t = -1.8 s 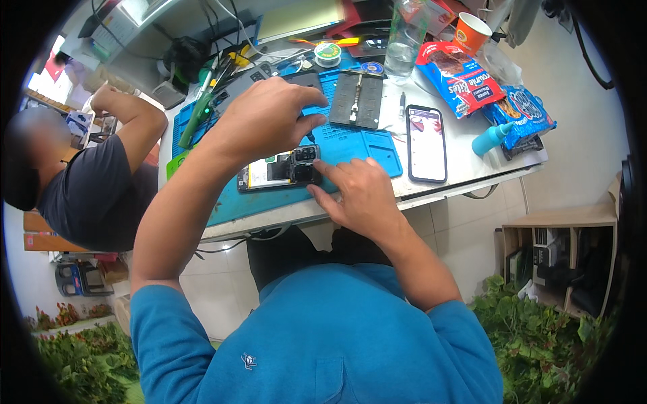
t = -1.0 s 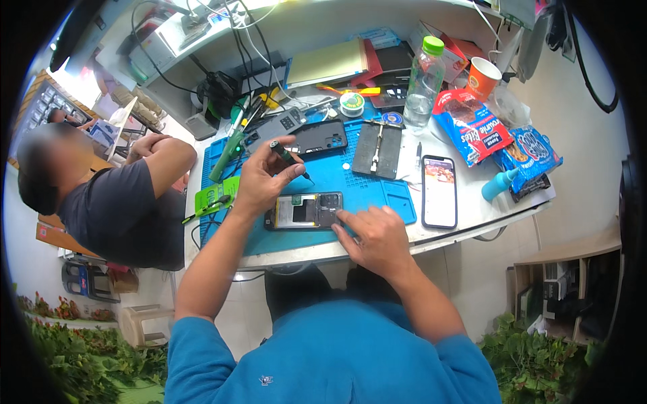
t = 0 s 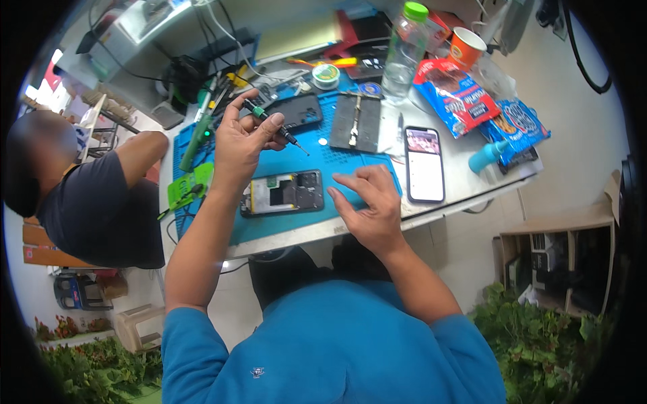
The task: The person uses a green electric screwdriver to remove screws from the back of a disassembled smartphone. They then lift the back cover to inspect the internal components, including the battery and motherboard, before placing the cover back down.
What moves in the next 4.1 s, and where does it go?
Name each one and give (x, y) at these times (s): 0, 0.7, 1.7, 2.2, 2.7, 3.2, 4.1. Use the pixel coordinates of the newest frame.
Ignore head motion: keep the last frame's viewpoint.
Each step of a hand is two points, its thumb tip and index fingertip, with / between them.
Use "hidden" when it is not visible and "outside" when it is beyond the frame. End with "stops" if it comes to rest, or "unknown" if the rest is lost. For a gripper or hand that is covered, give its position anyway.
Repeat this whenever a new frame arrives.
green and black screwdriver: (273, 122) (305, 142) (297, 137) (320, 170) (323, 174) (315, 164) (318, 170)
left hand: (279, 116)/(259, 93) (316, 136)/(295, 112) (310, 135)/(294, 108) (332, 187)/(326, 180) (327, 186)/(321, 179) (328, 186)/(325, 186) (328, 188)/(325, 186)
right hand: (335, 192)/(339, 180) (341, 188)/(345, 183) (341, 189)/(345, 186) (341, 189)/(345, 185) (340, 191)/(343, 188) stops

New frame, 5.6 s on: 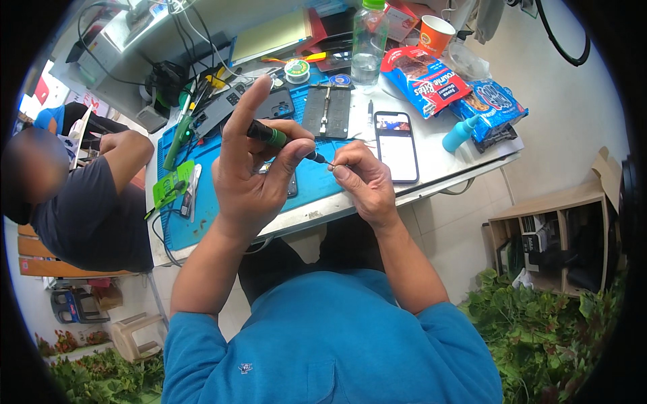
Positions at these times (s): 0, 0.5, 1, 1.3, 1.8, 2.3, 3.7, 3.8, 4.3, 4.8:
green and black screwdriver: (284, 142) (288, 147) (283, 138) (281, 137) (263, 143) (269, 148) (279, 151) (275, 147) (289, 151) (303, 155)
left hand: (308, 146)/(259, 78) (312, 156)/(278, 86) (306, 154)/(270, 80) (313, 158)/(281, 86) (289, 154)/(266, 97) (292, 158)/(274, 105) (290, 156)/(302, 131) (291, 159)/(305, 134) (292, 169)/(305, 147) (308, 174)/(317, 131)
right hand: (335, 172)/(331, 170) (335, 171)/(332, 169) (324, 174)/(324, 171) (318, 175)/(321, 171) (296, 195)/(303, 179) (296, 195)/(302, 184) (297, 194)/(303, 184) (298, 194)/(304, 183) (300, 196)/(302, 179) (304, 201)/(304, 182)

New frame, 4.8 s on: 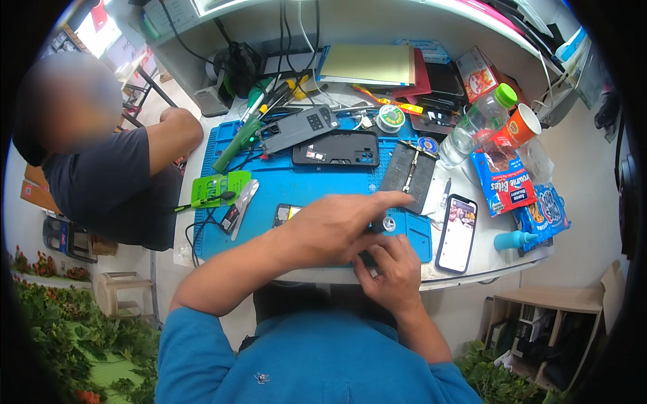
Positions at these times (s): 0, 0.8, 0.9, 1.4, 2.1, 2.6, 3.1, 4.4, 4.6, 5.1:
green and black screwdriver: (381, 224) (279, 126) (281, 124) (307, 168) (312, 182) (314, 185) (315, 205) hidden hidden (298, 120)
left hand: (378, 243)/(405, 207) (302, 138)/(284, 99) (302, 136)/(285, 99) (321, 167)/(301, 129) (328, 183)/(312, 153) (328, 190)/(315, 150) (328, 216)/(327, 180) (338, 217)/(367, 204) (345, 221)/(383, 205) (320, 138)/(304, 107)

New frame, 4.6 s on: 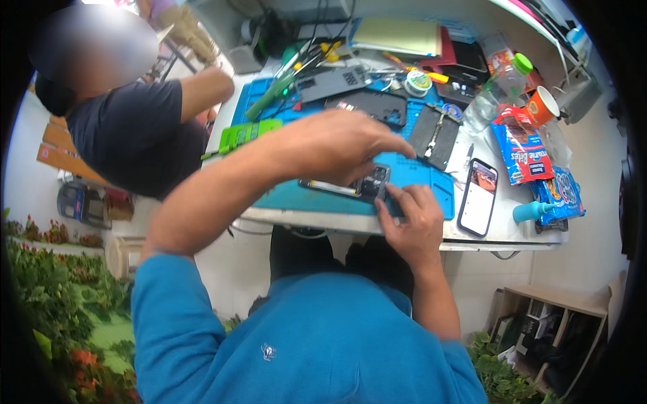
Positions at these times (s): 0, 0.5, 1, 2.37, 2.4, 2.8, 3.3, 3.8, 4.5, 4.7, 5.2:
green and black screwdriver: hidden (330, 73) (333, 76) (280, 140) (280, 140) (277, 146) (278, 146) (274, 144) (285, 161) (283, 159) (286, 155)
left hand: (371, 167)/(409, 153) (350, 92)/(336, 63) (350, 91)/(336, 61) (292, 130)/(269, 114) (292, 131)/(269, 115) (287, 140)/(266, 120) (289, 141)/(268, 120) (287, 142)/(263, 120) (297, 173)/(296, 152) (287, 168)/(296, 156) (298, 167)/(319, 151)

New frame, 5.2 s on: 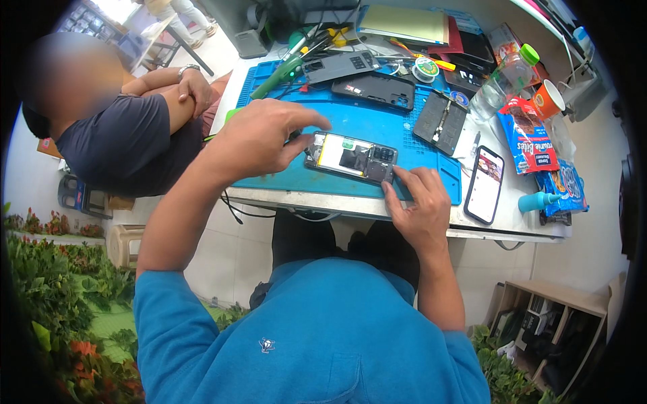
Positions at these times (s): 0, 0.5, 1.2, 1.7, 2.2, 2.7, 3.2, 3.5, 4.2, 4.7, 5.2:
green and black screwdriver: (294, 134) (291, 133) (289, 125) (283, 112) (323, 112) (325, 117) (332, 124) (337, 127) (335, 127) (335, 129) (316, 110)
left hand: (307, 147)/(328, 131) (306, 145)/(323, 125) (307, 142)/(298, 99) (299, 114)/(270, 84) (338, 116)/(305, 76) (340, 121)/(305, 79) (351, 136)/(311, 81) (356, 142)/(318, 83) (358, 144)/(320, 86) (357, 146)/(321, 87) (336, 130)/(306, 75)
right hand: (389, 186)/(398, 171) (388, 185)/(398, 170) (387, 185)/(396, 171) (389, 186)/(398, 171) (362, 167)/(371, 156) (365, 169)/(368, 163) (368, 173)/(369, 167) (368, 175)/(370, 167) (368, 174)/(371, 168) (368, 177)/(370, 169) (359, 179)/(385, 146)

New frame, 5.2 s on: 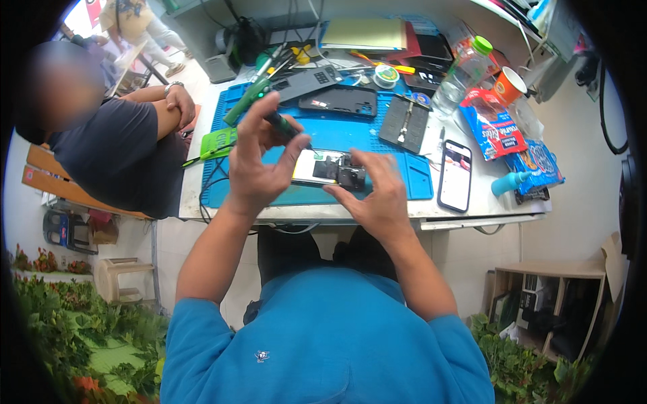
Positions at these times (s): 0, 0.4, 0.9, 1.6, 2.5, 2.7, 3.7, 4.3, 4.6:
green and black screwdriver: (285, 126) (270, 122) (275, 134) (284, 137) (272, 130) (271, 115) (290, 77) (318, 130) (318, 130)
left hand: (305, 143)/(273, 94) (286, 134)/(264, 95) (294, 140)/(280, 104) (290, 135)/(305, 119) (285, 140)/(303, 121) (286, 123)/(294, 100) (304, 84)/(287, 56) (327, 127)/(311, 102) (328, 128)/(313, 103)
right hand: (333, 187)/(353, 153) (344, 193)/(369, 142) (346, 193)/(369, 145) (349, 193)/(372, 147) (353, 195)/(372, 144) (352, 197)/(365, 149) (352, 195)/(362, 154) (353, 188)/(360, 172) (353, 187)/(360, 172)

